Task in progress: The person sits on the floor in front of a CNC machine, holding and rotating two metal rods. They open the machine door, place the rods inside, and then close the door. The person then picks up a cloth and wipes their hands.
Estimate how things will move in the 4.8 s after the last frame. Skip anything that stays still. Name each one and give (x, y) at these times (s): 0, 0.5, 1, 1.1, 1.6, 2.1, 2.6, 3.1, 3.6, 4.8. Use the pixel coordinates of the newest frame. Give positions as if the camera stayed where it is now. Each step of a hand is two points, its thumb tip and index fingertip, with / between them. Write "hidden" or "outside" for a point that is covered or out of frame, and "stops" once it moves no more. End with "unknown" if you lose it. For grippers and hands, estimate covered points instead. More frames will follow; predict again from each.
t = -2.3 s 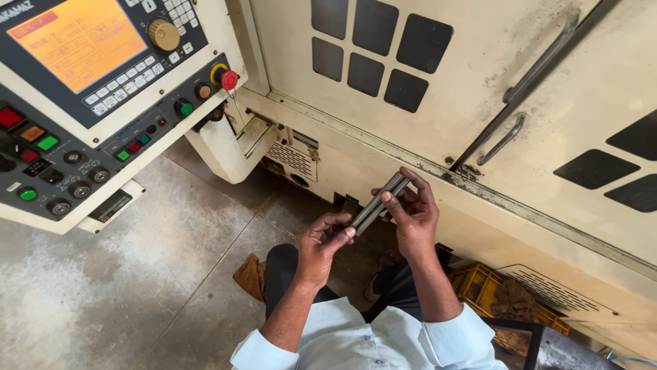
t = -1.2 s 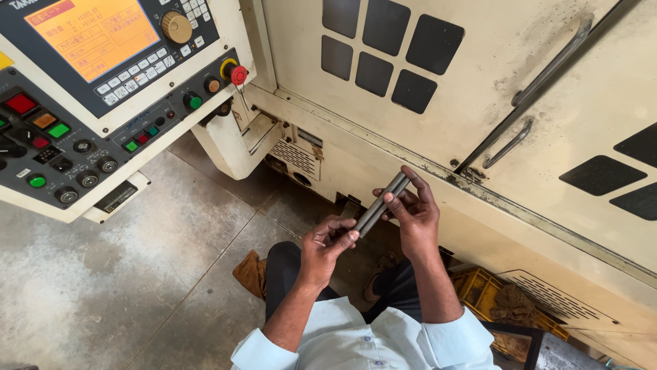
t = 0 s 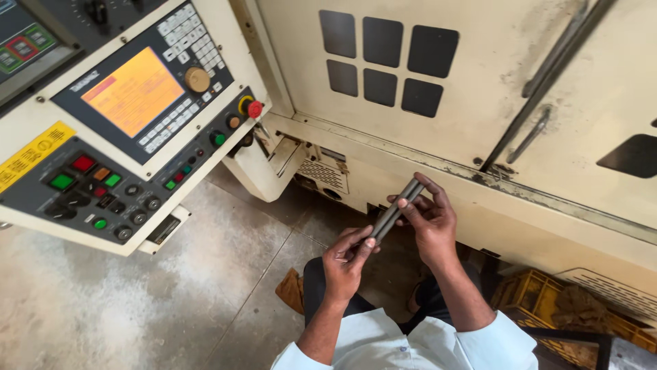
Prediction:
pair of dark metal rods: (396, 211) (406, 212) (403, 214) (404, 214) (403, 216) (383, 223) (382, 224) (385, 227) (388, 223) (390, 225)
left hand: (370, 241)/(371, 228) (379, 244)/(379, 229) (382, 244)/(381, 230) (383, 245)/(382, 230) (389, 247)/(390, 241) (383, 246)/(382, 249) (379, 244)/(378, 248) (382, 247)/(381, 248) stops
right hand: (403, 202)/(417, 175) (413, 203)/(428, 176) (410, 205)/(424, 179) (410, 205)/(425, 179) (407, 211)/(418, 184) (385, 221)/(388, 190) (385, 224)/(388, 192) (389, 227)/(391, 194) (393, 223)/(396, 191) (395, 226)/(399, 194)

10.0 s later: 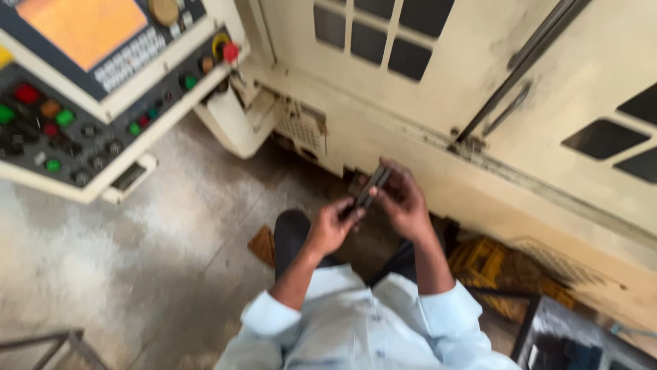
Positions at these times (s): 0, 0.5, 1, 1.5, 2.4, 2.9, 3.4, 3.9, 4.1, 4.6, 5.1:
pair of dark metal rods: (371, 188) (372, 172) (372, 174) (379, 165) (393, 121) (386, 178) (384, 192) (386, 193) (386, 192) (373, 183) (368, 183)
left hand: (362, 211)/(361, 211) (364, 194)/(364, 195) (364, 196)/(363, 196) (370, 186)/(372, 187) (383, 145)/(385, 144) (376, 202)/(378, 197) (373, 215)/(375, 212) (375, 216)/(377, 210) (375, 215)/(377, 211) (363, 207)/(367, 204) (360, 208)/(362, 204)
right hand: (375, 191)/(383, 162) (376, 174)/(384, 144) (376, 175)/(383, 145) (383, 166)/(392, 136) (397, 120)/(407, 91) (389, 181)/(400, 151) (387, 195)/(397, 164) (389, 196)/(400, 165) (388, 195)/(399, 164) (376, 186)/(387, 153) (371, 185)/(380, 152)

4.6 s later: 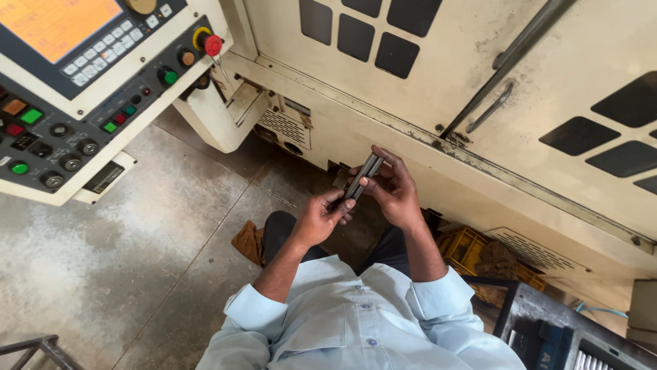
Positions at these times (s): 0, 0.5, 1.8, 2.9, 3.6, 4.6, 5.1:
pair of dark metal rods: (361, 179) (356, 179) (373, 58) (378, 56) (372, 54) (371, 56) (370, 61)
left hand: (353, 203)/(356, 199) (348, 203)/(351, 200) (366, 93)/(364, 102) (370, 92)/(367, 100) (367, 90)/(365, 98) (365, 94)/(363, 102) (362, 102)/(362, 108)
right hand: (365, 182)/(375, 149) (359, 180)/(368, 148) (376, 53)/(382, 15) (382, 51)/(389, 12) (376, 50)/(383, 9) (374, 54)/(380, 12) (372, 56)/(377, 14)

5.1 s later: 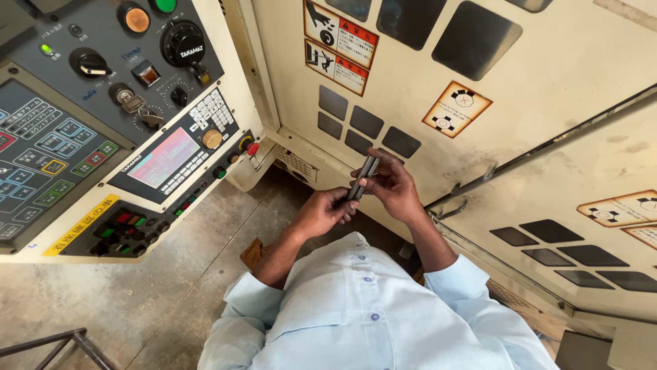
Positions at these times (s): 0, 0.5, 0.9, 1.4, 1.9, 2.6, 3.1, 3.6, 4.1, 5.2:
pair of dark metal rods: (362, 179) (364, 181) (370, 182) (423, 200) (449, 222) (412, 218) (387, 209) (395, 183) (399, 183) (409, 174)
cream sliding door with long handle: (431, 82) (431, 82) (431, 82) (431, 82) (445, 115) (382, 107) (318, 75) (297, 76) (279, 32) (279, 32)
left hand: (355, 205)/(355, 206) (358, 205)/(357, 207) (361, 204)/(360, 202) (400, 183)/(405, 179) (456, 185)/(453, 198) (426, 165)/(426, 172) (360, 119)/(365, 136) (327, 108)/(334, 110) (397, 87)/(400, 72) (422, 73)/(423, 72)
right hand: (364, 181)/(370, 150) (365, 183)/(373, 151) (373, 183)/(385, 154) (426, 199)/(446, 175) (453, 223)/(465, 193) (417, 217)/(437, 192) (392, 207)/(413, 187) (400, 177)/(415, 160) (407, 174)/(420, 167) (414, 164)/(429, 158)

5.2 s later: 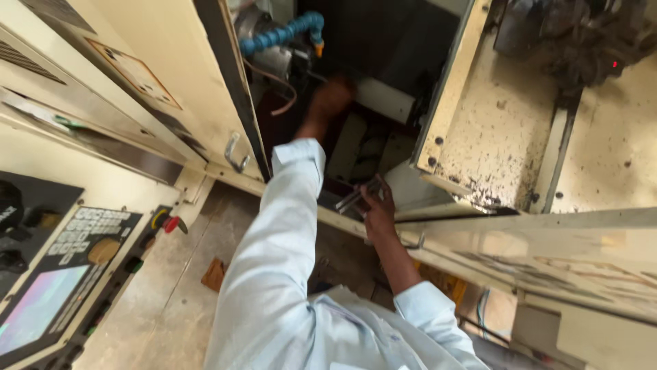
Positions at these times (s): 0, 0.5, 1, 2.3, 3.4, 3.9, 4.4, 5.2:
pair of dark metal rods: (358, 195) (345, 150) (333, 85) (312, 117) (298, 166) (341, 259) (406, 244) (435, 244)
shiny machined metal rod: (317, 77) (317, 128) (229, 155) (221, 155) (220, 151) (240, 157) (286, 180) (363, 202)
cream sliding door with long handle: (154, 82) (154, 82) (154, 82) (154, 82) (154, 82) (188, 97) (214, 96) (276, 121)
cream sliding door with short handle: (544, 257) (544, 257) (544, 257) (544, 257) (544, 257) (544, 257) (549, 255) (594, 266)
left hand: (357, 79)/(357, 76) (321, 124)/(320, 111) (234, 142)/(219, 138) (227, 136)/(216, 144) (226, 134)/(213, 146) (249, 141)/(234, 151) (299, 165)/(283, 173) (371, 191)/(354, 190)
right hand: (362, 186)/(377, 172) (348, 131)/(370, 122) (342, 61)/(367, 61) (291, 83)/(310, 71) (273, 137)/(288, 120) (317, 237)/(321, 224) (400, 243)/(408, 251) (428, 235)/(440, 235)

